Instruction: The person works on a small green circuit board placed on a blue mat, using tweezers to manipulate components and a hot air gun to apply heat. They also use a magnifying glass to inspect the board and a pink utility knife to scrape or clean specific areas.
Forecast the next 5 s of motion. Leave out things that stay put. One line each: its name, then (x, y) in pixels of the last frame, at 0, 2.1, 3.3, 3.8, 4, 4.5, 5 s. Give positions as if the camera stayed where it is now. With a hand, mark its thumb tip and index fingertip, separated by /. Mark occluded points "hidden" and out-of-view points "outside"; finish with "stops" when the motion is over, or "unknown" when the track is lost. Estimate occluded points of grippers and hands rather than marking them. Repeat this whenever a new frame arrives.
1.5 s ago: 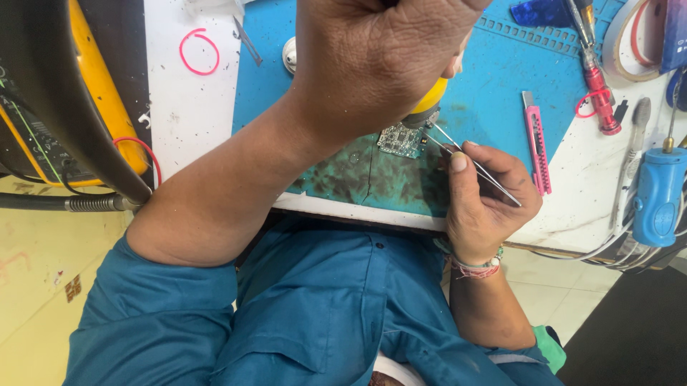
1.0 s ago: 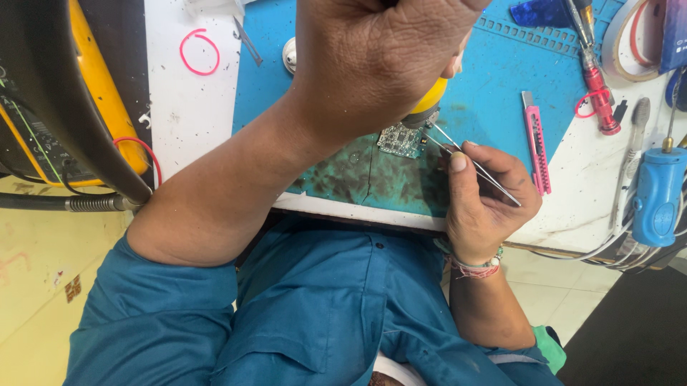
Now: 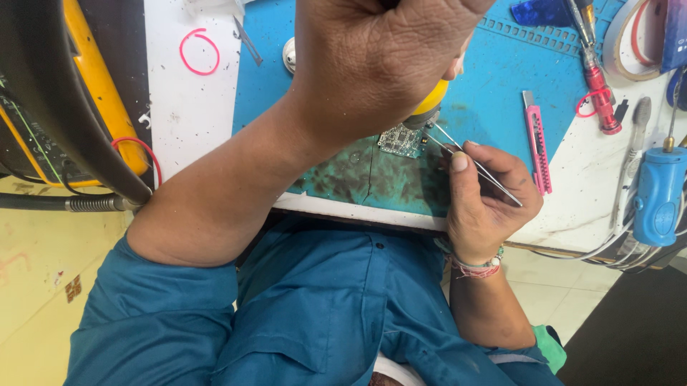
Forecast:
curved metal tweezers: (479, 168) (491, 175) (491, 172) (464, 157) (466, 157) (466, 153) (464, 152)
small white magnifying glass: (290, 56) (290, 56) (311, 55) (407, 143) (410, 140) stops
left hand: (479, 11)/outside outside (327, 83)/(292, 36) (400, 163)/(394, 123) (402, 162)/(397, 122) stops
right hand: (462, 157)/(472, 149) (485, 173)/(497, 156) (484, 173)/(498, 156) (450, 164)/(464, 141) (444, 162)/(459, 139) stops

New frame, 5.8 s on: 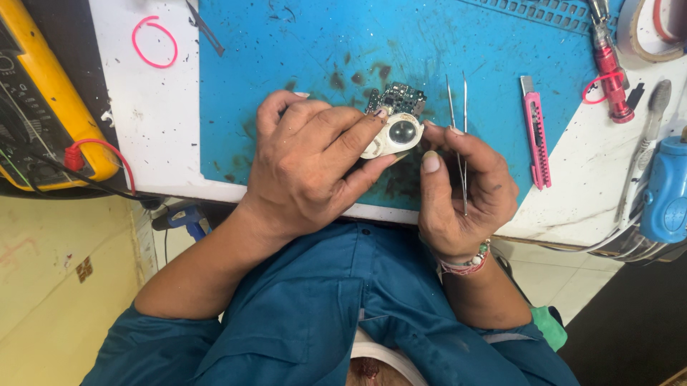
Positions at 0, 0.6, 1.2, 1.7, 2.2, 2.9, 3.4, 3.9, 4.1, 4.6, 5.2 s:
curved metal tweezers: (459, 148) (459, 149) (486, 164) (486, 175) (483, 177) (475, 173) (482, 180) (458, 186) (456, 187) stops
small white magnifying glass: (391, 136) (391, 136) (330, 85) (293, 29) stops
small green circuit board: (397, 102) (397, 102) (397, 102) (391, 113) (394, 118) (398, 121) stops
left hand: (391, 158)/(381, 115) (390, 159)/(381, 114) (343, 122)/(311, 65) (400, 160)/(363, 100) (398, 170)/(370, 99) (391, 175)/(371, 108) (390, 175)/(373, 99) (394, 171)/(373, 97) stops
right hand: (434, 156)/(453, 133) (434, 158)/(452, 133) (476, 168)/(491, 139) (474, 161)/(483, 138) (469, 162)/(487, 140) (461, 162)/(479, 142) (465, 168)/(480, 148) (445, 176)/(454, 162) (443, 176)/(452, 163) stops

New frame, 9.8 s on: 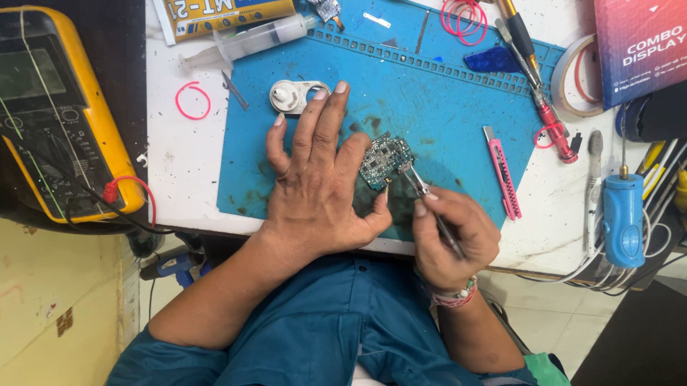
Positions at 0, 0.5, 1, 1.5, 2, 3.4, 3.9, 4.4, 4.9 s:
curved metal tweezers: (434, 211) (430, 208) (429, 209) (429, 209) (466, 155) (487, 130) stops
small green circuit board: (385, 161) (387, 161) (386, 164) (387, 169) (383, 176) (379, 190) (379, 183) (377, 178) (378, 170)
pink utility knife: (502, 175) (502, 175) (502, 175) (502, 175) (502, 175) (502, 175) (525, 181) (482, 217) (460, 217)
left hand: (383, 194)/(359, 142) (384, 193)/(360, 141) (384, 194)/(360, 142) (383, 197)/(360, 143) (379, 200)/(356, 146) (379, 205)/(355, 150) (373, 206)/(356, 150) (374, 205)/(364, 149) (375, 201)/(363, 146)
right hand: (421, 201)/(429, 197) (417, 200)/(424, 194) (416, 201)/(421, 195) (420, 204)/(426, 198) (430, 203)/(460, 184) (444, 204)/(457, 195) (516, 186)/(531, 186) (491, 216)/(498, 215) (434, 187)/(439, 177)

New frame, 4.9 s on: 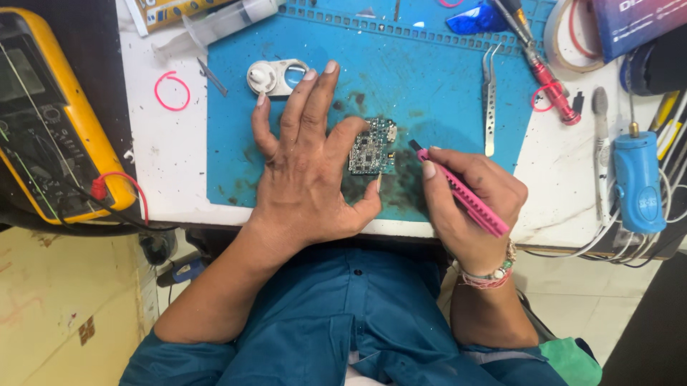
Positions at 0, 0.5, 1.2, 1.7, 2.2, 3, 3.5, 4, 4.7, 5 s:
small white magnifying glass: (277, 77) (277, 77) (277, 77) (277, 77) (277, 77) (283, 85) (373, 159) (369, 159) stops
small green circuit board: (372, 147) (371, 145) (370, 144) (370, 145) (371, 145) (370, 132) stops
pink utility knife: (462, 191) (437, 188) (431, 185) (433, 189) (427, 189) (446, 184) (449, 184) (446, 185) (436, 184) (433, 183)
left hand: (374, 182)/(357, 128) (375, 180)/(357, 132) (373, 180)/(356, 135) (374, 180)/(357, 134) (373, 182)/(357, 136) (289, 114)/(268, 73) (375, 171)/(358, 143) (378, 176)/(359, 149) stops
right hand: (433, 163)/(438, 152) (407, 166)/(411, 155) (401, 165)/(406, 157) (404, 167)/(410, 160) (399, 168)/(404, 161) (420, 165)/(430, 147) (424, 164)/(431, 148) (420, 166)/(427, 151) (406, 166)/(411, 157) (402, 167)/(406, 158)

